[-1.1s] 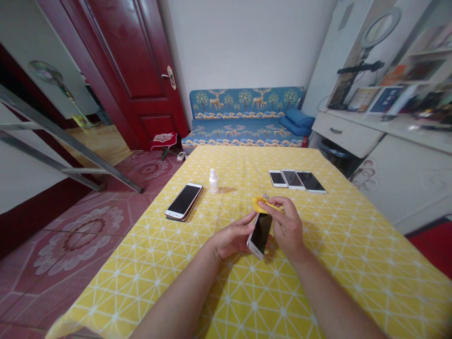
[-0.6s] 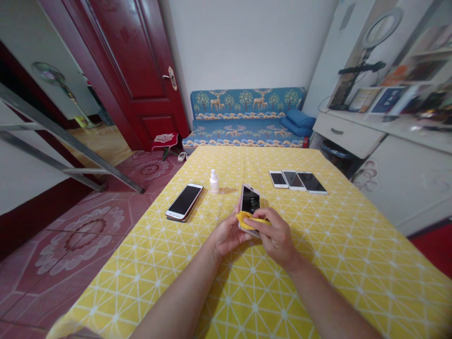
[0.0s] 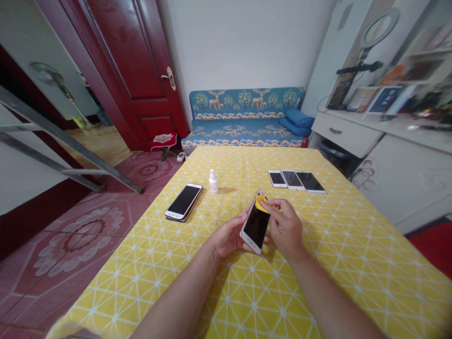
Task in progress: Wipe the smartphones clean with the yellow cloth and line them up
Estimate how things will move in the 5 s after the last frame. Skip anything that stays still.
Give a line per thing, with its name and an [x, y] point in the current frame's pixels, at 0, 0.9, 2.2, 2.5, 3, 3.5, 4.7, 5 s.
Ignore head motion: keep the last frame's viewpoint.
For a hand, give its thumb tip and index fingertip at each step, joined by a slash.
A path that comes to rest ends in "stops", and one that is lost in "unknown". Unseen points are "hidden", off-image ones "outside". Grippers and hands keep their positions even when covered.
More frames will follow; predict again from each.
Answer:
yellow cloth: [261, 203] [261, 210] [250, 210] [263, 199] [269, 210] [276, 206] [235, 223] [239, 224]
pink smartphone with white front: [256, 223] [239, 203] [253, 199] [251, 217] [253, 215] [252, 219] [240, 205] [237, 207]
left hand: [247, 214]/[257, 207] [232, 204]/[241, 197] [246, 215]/[251, 218] [257, 226]/[261, 217] [249, 218]/[261, 221] [243, 209]/[263, 214] [235, 205]/[245, 208] [228, 202]/[246, 202]
right hand: [274, 215]/[259, 203] [273, 216]/[260, 209] [260, 220]/[249, 208] [268, 213]/[263, 199] [274, 210]/[265, 202] [279, 206]/[276, 193] [248, 236]/[233, 231] [253, 235]/[239, 236]

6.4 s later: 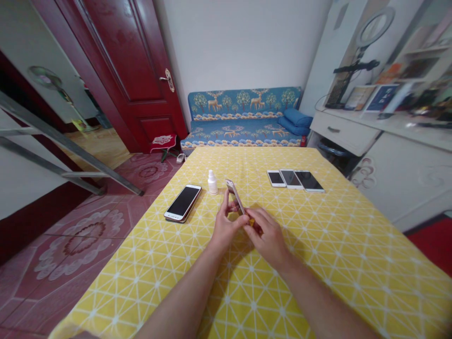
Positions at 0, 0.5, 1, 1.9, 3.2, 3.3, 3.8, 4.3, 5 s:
yellow cloth: [251, 222] [256, 224] [256, 224] [256, 224] [250, 223] [250, 223] [251, 223] [252, 220] [272, 210]
pink smartphone with white front: [236, 199] [257, 195] [262, 180] [284, 204] [283, 199] stops
white smartphone in red-brown case: [183, 202] [183, 202] [183, 202] [183, 202] [186, 200] [185, 201] [183, 200] [212, 199] [241, 212]
left hand: [246, 214]/[229, 190] [246, 211]/[238, 195] [247, 215]/[241, 200] [247, 215]/[245, 204] [193, 205]/[179, 194] [193, 206]/[176, 194] [192, 205]/[169, 190] [213, 199]/[220, 194] [227, 203]/[254, 211]
right hand: [247, 225]/[243, 211] [265, 200]/[269, 207] [266, 182]/[271, 185] [288, 220]/[292, 209] [252, 230]/[249, 220] [252, 230]/[249, 221] [253, 229]/[249, 221] [259, 221]/[253, 220] [269, 210]/[268, 210]

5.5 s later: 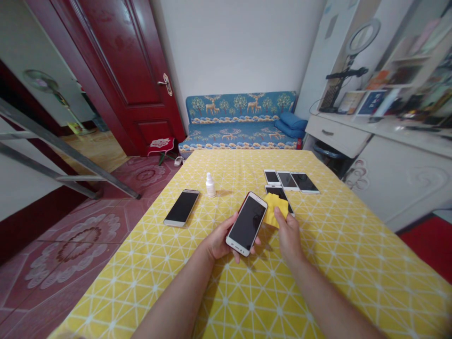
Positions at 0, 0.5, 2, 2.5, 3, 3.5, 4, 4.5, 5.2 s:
yellow cloth: [275, 209] [270, 204] [240, 229] [266, 206] [255, 219] [238, 234] [249, 225] [271, 215] [275, 212]
white smartphone in red-brown case: [247, 223] [253, 234] [244, 216] [252, 230] [244, 214] [234, 207] [235, 207] [246, 227] [251, 231]
left hand: [237, 212]/[261, 227] [247, 221]/[266, 240] [224, 206]/[252, 226] [242, 215]/[266, 234] [234, 210]/[251, 215] [226, 203]/[245, 205] [230, 206]/[235, 202] [241, 214]/[249, 214] [254, 238]/[260, 217]
right hand: [275, 208]/[270, 210] [273, 212]/[265, 204] [248, 233]/[236, 227] [275, 217]/[263, 199] [265, 226]/[250, 217] [250, 236]/[234, 233] [257, 229]/[244, 221] [274, 219]/[268, 206] [273, 215]/[269, 217]

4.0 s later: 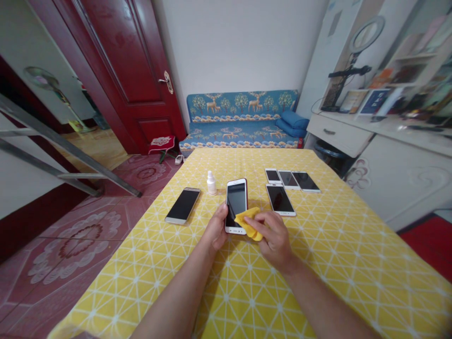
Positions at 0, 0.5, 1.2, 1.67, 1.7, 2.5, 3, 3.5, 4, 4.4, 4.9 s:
yellow cloth: [250, 223] [272, 213] [276, 210] [266, 207] [266, 207] [244, 223] [252, 220] [254, 220] [269, 211] [253, 225] [245, 240]
white smartphone in red-brown case: [237, 205] [248, 225] [252, 229] [245, 229] [245, 229] [244, 220] [229, 208] [233, 208] [244, 232] [232, 206] [242, 215]
left hand: [231, 204]/[237, 201] [243, 212]/[250, 213] [255, 236]/[261, 215] [242, 214]/[262, 228] [242, 214]/[261, 228] [235, 209]/[252, 218] [224, 200]/[240, 203] [225, 200]/[241, 198] [239, 212]/[246, 217] [226, 204]/[227, 205] [235, 211]/[242, 211]
right hand: [258, 227]/[245, 218] [275, 218]/[269, 204] [274, 213]/[270, 215] [269, 214]/[262, 212] [270, 215]/[261, 210] [251, 231]/[237, 215] [257, 229]/[246, 216] [259, 231]/[249, 220] [269, 216]/[264, 213] [253, 222]/[248, 218] [255, 234]/[244, 234]

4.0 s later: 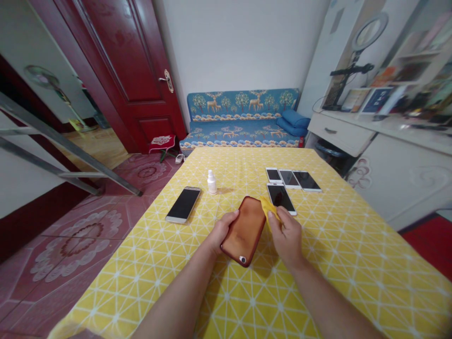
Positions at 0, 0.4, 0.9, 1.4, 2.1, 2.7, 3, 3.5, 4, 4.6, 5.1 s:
yellow cloth: [270, 210] [254, 224] [246, 239] [246, 239] [246, 239] [246, 239] [246, 239] [246, 239] [246, 239] [241, 235] [239, 234]
white smartphone in red-brown case: [244, 231] [233, 205] [243, 214] [291, 191] [305, 202] [301, 200] stops
left hand: [240, 211]/[247, 216] [227, 203]/[228, 204] [236, 210]/[243, 210] [247, 214]/[249, 210] [247, 216]/[249, 212] [249, 216]/[250, 212] [249, 216]/[250, 212] [249, 216]/[250, 212] [208, 200]/[210, 193] [194, 206]/[176, 196] [203, 209]/[180, 198]
right hand: [270, 215]/[264, 212] [254, 221]/[249, 217] [256, 233]/[245, 233] [305, 203]/[306, 205] [316, 211]/[319, 212] [310, 205]/[315, 209] [305, 207]/[311, 206] [304, 209]/[308, 205] [253, 234]/[250, 217] [241, 267]/[235, 231] [245, 244]/[237, 229]

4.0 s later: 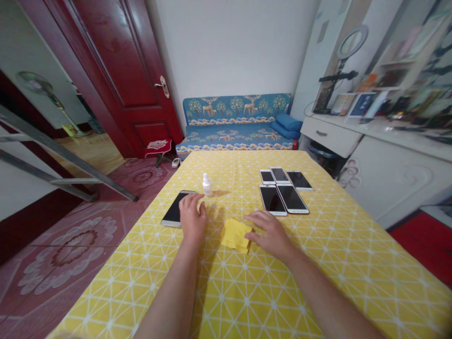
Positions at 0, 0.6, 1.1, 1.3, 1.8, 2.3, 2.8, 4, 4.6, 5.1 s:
yellow cloth: [236, 235] [234, 236] [233, 235] [232, 233] [244, 220] [268, 203] [262, 206] [264, 208] [264, 208] [263, 198]
gold smartphone: [176, 209] [182, 204] [184, 206] [183, 206] [211, 202] [244, 223] [242, 232] [237, 209] [249, 220] [252, 228]
left hand: [203, 203]/[205, 196] [190, 210]/[171, 200] [198, 212]/[175, 202] [197, 210]/[171, 200] [208, 207]/[224, 199] [245, 236]/[251, 218] [241, 245]/[258, 230] [238, 219]/[240, 207] [242, 218]/[256, 216] [251, 233]/[259, 217]
right hand: [247, 235]/[244, 218] [235, 268]/[230, 232] [239, 246]/[232, 231] [242, 241]/[233, 233] [253, 219]/[248, 218] [275, 214]/[271, 205] [267, 210]/[263, 211] [269, 209]/[267, 210] [267, 209]/[263, 205] [268, 210]/[262, 198]

